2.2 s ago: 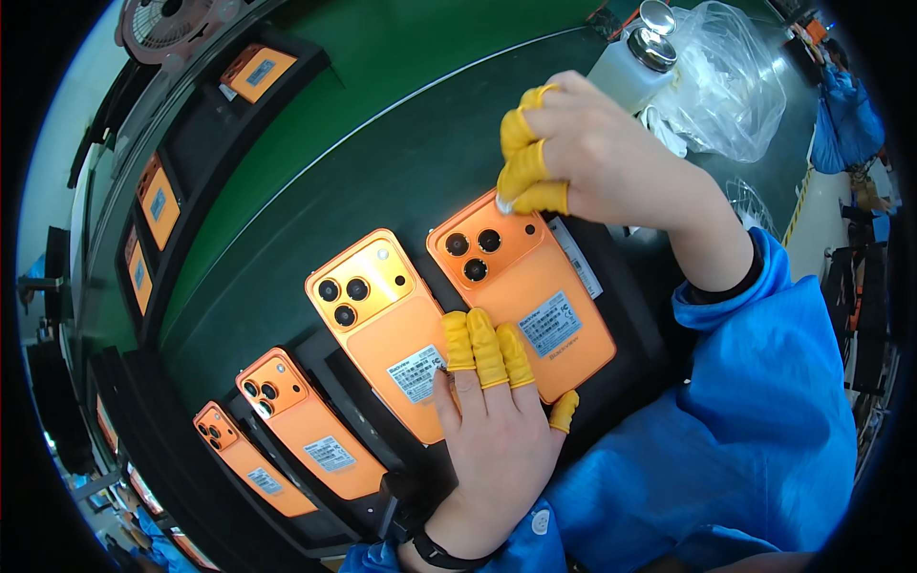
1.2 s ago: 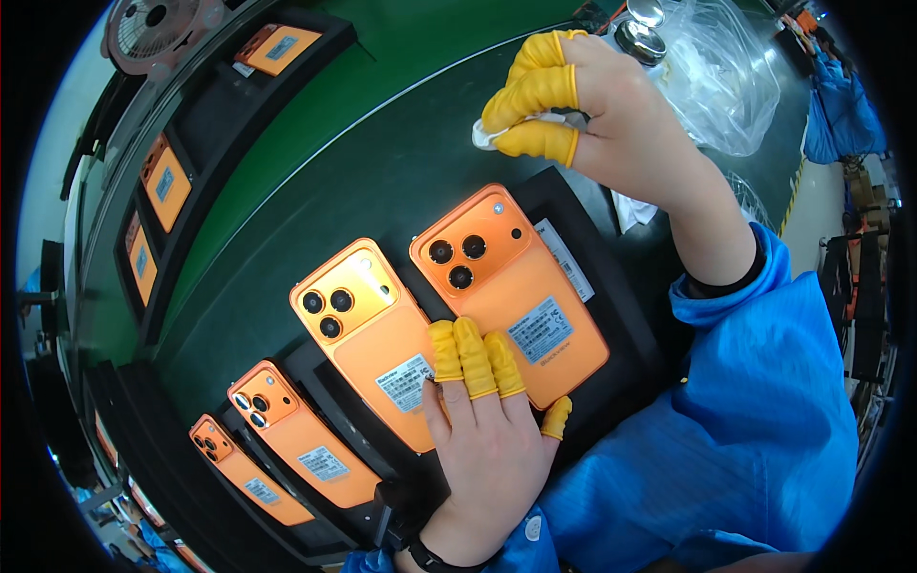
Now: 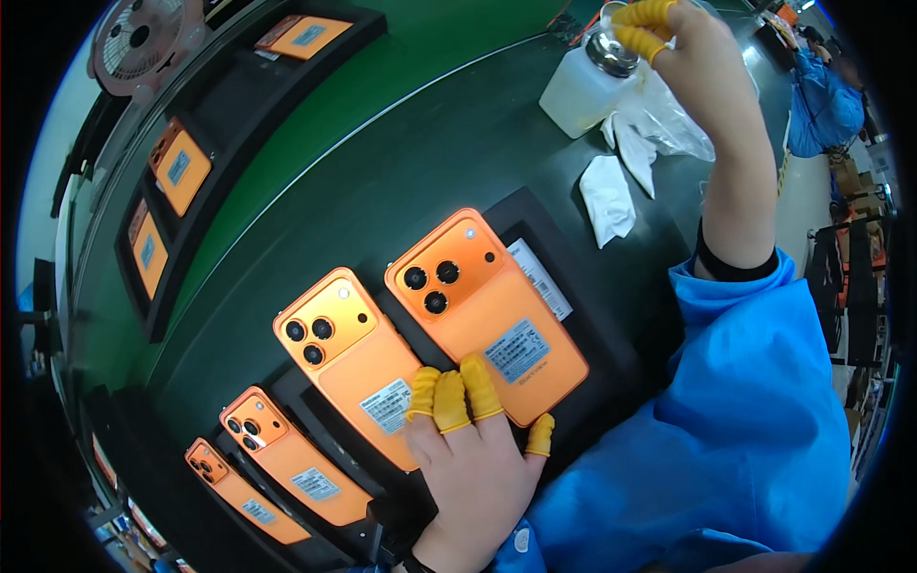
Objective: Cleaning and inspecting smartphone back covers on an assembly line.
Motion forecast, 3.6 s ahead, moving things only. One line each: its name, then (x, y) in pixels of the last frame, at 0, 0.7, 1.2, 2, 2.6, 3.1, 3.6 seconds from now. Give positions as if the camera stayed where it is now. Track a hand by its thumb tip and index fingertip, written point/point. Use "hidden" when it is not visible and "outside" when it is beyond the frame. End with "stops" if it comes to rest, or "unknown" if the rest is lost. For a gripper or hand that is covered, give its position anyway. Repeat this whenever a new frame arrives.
small white cleaning wipe: (609, 19) (414, 274) (463, 291) (330, 181) (292, 333) (304, 353) (317, 313)
right hand: (631, 36)/(628, 28) (455, 253)/(431, 246) (492, 274)/(486, 262) (357, 190)/(350, 163) (323, 338)/(295, 329) (333, 350)/(303, 346) (357, 324)/(319, 326)

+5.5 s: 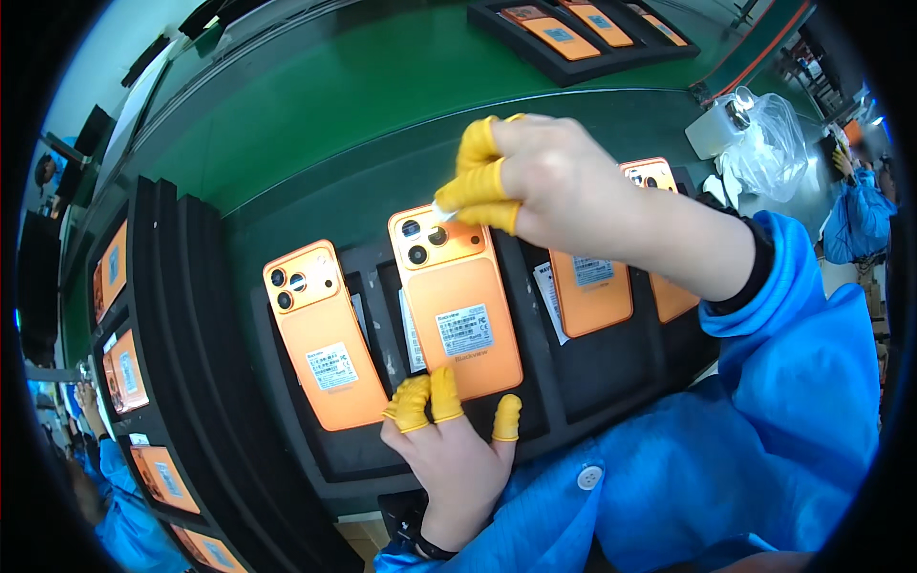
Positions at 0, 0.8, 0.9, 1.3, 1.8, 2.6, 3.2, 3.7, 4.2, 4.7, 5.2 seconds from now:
small white cleaning wipe: (443, 212) (435, 266) (447, 275) (427, 206) (429, 243) (402, 267) (422, 268) (408, 279) (287, 226) (286, 274) (295, 297)
left hand: (504, 402)/(433, 375) (515, 407)/(438, 366) (515, 406)/(439, 366) (512, 406)/(438, 363) (511, 403)/(439, 362) (512, 402)/(442, 358) (512, 403)/(441, 361) (511, 402)/(444, 360) (518, 396)/(442, 355) (502, 390)/(410, 358) (492, 389)/(408, 357)
right hand: (471, 212)/(455, 196) (470, 256)/(446, 252) (485, 261)/(459, 261) (464, 210)/(442, 195) (458, 226)/(438, 229) (443, 246)/(424, 245) (468, 246)/(434, 253) (436, 279)/(429, 267) (324, 206)/(314, 195) (306, 262)/(297, 249) (319, 287)/(313, 271)

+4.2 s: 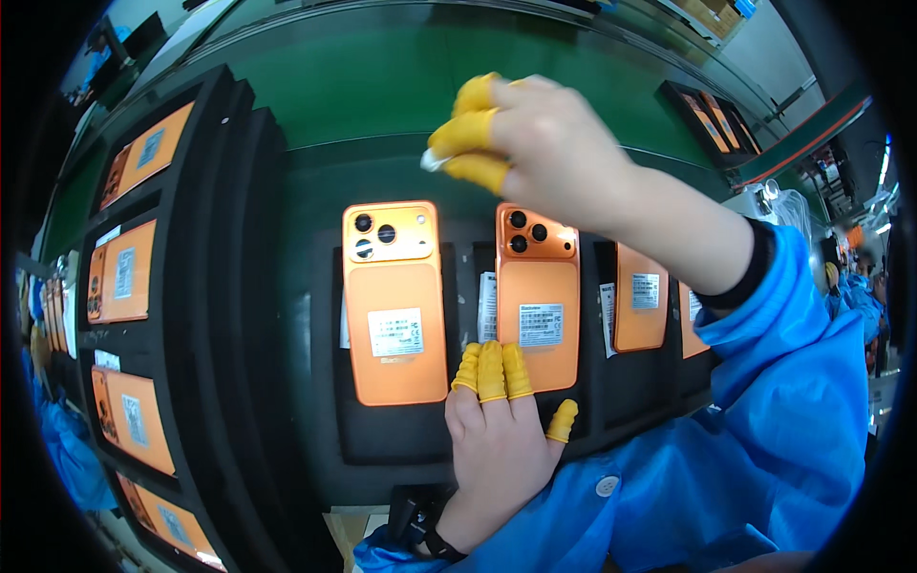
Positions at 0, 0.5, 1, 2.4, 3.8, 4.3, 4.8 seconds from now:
small white cleaning wipe: (431, 160) (364, 223) (364, 253) (710, 227) stops
larger white cleaning wipe: hidden hidden hidden (751, 253) (750, 321) (777, 356) (744, 366)
left hand: (566, 409)/(506, 355) (553, 402)/(469, 354) (542, 400)/(466, 353) (591, 343)/(576, 319) (739, 324)/(724, 290) (697, 348)/(697, 325) (685, 361)/(683, 345)
right hand: (459, 163)/(448, 149) (382, 222)/(372, 206) (386, 254)/(381, 235) (717, 237)/(717, 227) (739, 316)/(730, 295) (728, 339)/(725, 340) (736, 362)/(717, 352)

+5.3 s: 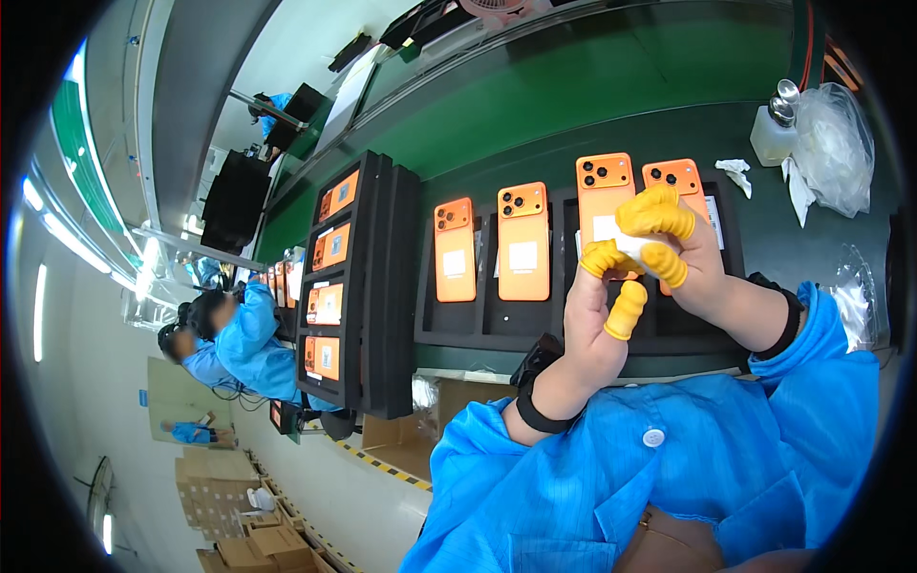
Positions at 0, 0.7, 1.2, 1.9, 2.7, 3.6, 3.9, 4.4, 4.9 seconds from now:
larger white cleaning wipe: (632, 249) (776, 107) (783, 97) (656, 190) (672, 220) (676, 183) (666, 194) (618, 135) (606, 176)
left hand: (637, 284)/(627, 250) (654, 307)/(646, 273) (664, 320)/(653, 280) (676, 349)/(664, 300) (670, 341)/(659, 299) (658, 331)/(658, 301) (674, 348)/(656, 299) (636, 319)/(615, 287) (615, 330)/(592, 278)
right hand: (634, 255)/(625, 233) (787, 114)/(790, 98) (792, 102)/(790, 90) (672, 193)/(657, 178) (692, 208)/(695, 202) (689, 183)/(674, 171) (682, 195)/(673, 181) (627, 138)/(620, 129) (609, 177)/(613, 172)

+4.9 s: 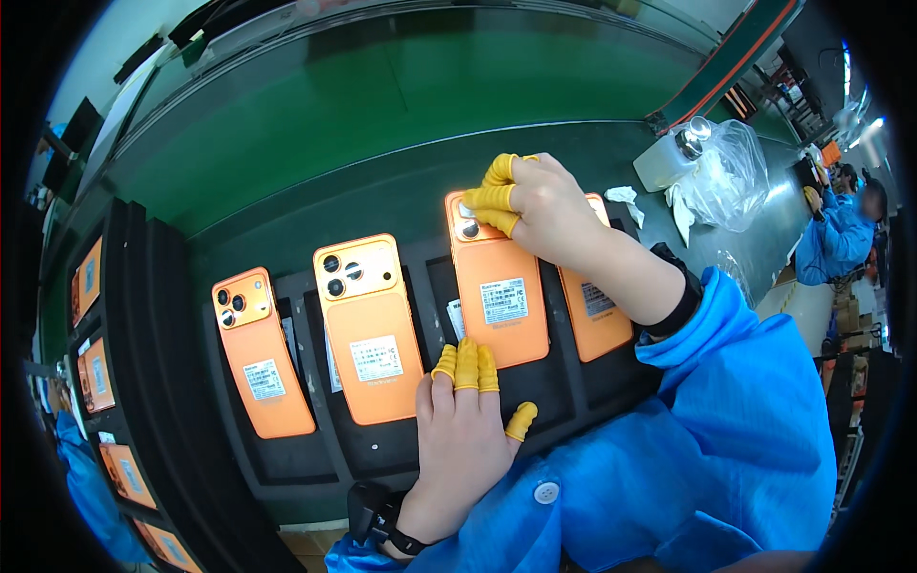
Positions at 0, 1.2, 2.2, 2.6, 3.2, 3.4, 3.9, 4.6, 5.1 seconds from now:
larger white cleaning wipe: (466, 209) (340, 276) (270, 250) (233, 289) (299, 280) (503, 190) (663, 240) (697, 258) (699, 260)
left hand: (525, 408)/(481, 356) (451, 409)/(378, 372) (406, 402)/(328, 376) (364, 403)/(286, 389) (348, 399)/(282, 389) (288, 406)/(244, 409) (269, 433)/(252, 434) (285, 457)/(271, 463) (273, 448)/(248, 434)
right hand: (483, 214)/(486, 206) (367, 272)/(346, 260) (297, 240)/(279, 230) (250, 284)/(244, 271) (322, 270)/(312, 255) (531, 194)/(512, 164) (674, 228)/(665, 210) (712, 252)/(705, 235) (714, 254)/(705, 235)

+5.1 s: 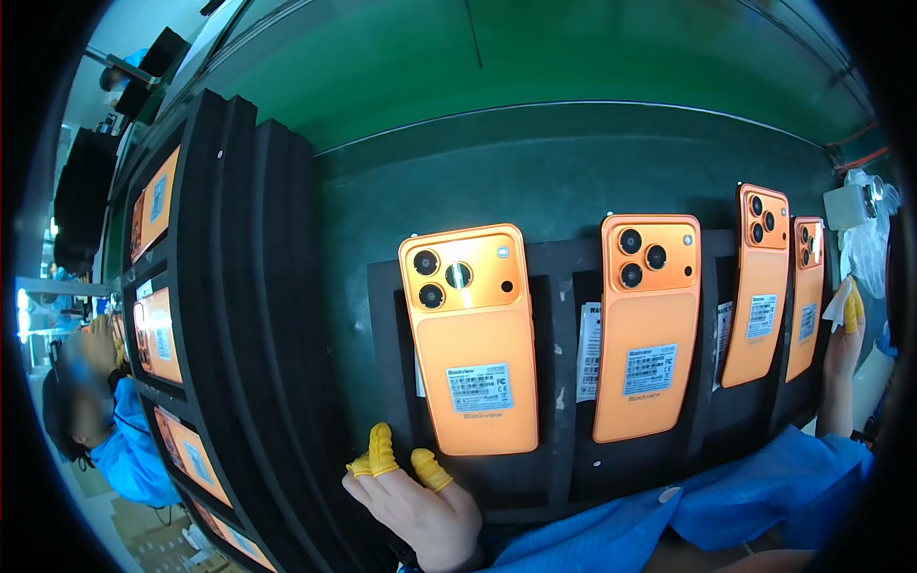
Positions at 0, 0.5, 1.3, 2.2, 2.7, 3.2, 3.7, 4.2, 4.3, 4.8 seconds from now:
larger white cleaning wipe: (837, 305) (823, 295) (822, 274) (834, 305) stops
orange smartphone: (807, 299) (807, 299) (807, 299) (785, 286) (787, 286) (799, 295) (791, 291) (792, 291) (792, 290) (775, 281)
orange smartphone: (757, 286) (757, 286) (757, 286) (724, 262) (739, 277) (732, 277) (737, 277) (739, 276) (742, 276) (715, 272)
left hand: (415, 450)/(382, 430) (420, 425)/(378, 413) (691, 392)/(688, 352) (703, 349)/(675, 330) (722, 364)/(691, 329) (717, 370)/(684, 329) (731, 378)/(679, 339) (734, 379)/(683, 345) (737, 381)/(685, 346) (698, 365)/(683, 327)
right hand: (850, 305)/(846, 282) (832, 289)/(827, 267) (814, 280)/(817, 269) (761, 367)/(788, 312) (762, 362)/(792, 316) (769, 369)/(818, 317) (765, 371)/(813, 324) (788, 368)/(808, 326) (789, 368)/(809, 326) (768, 354)/(793, 312)

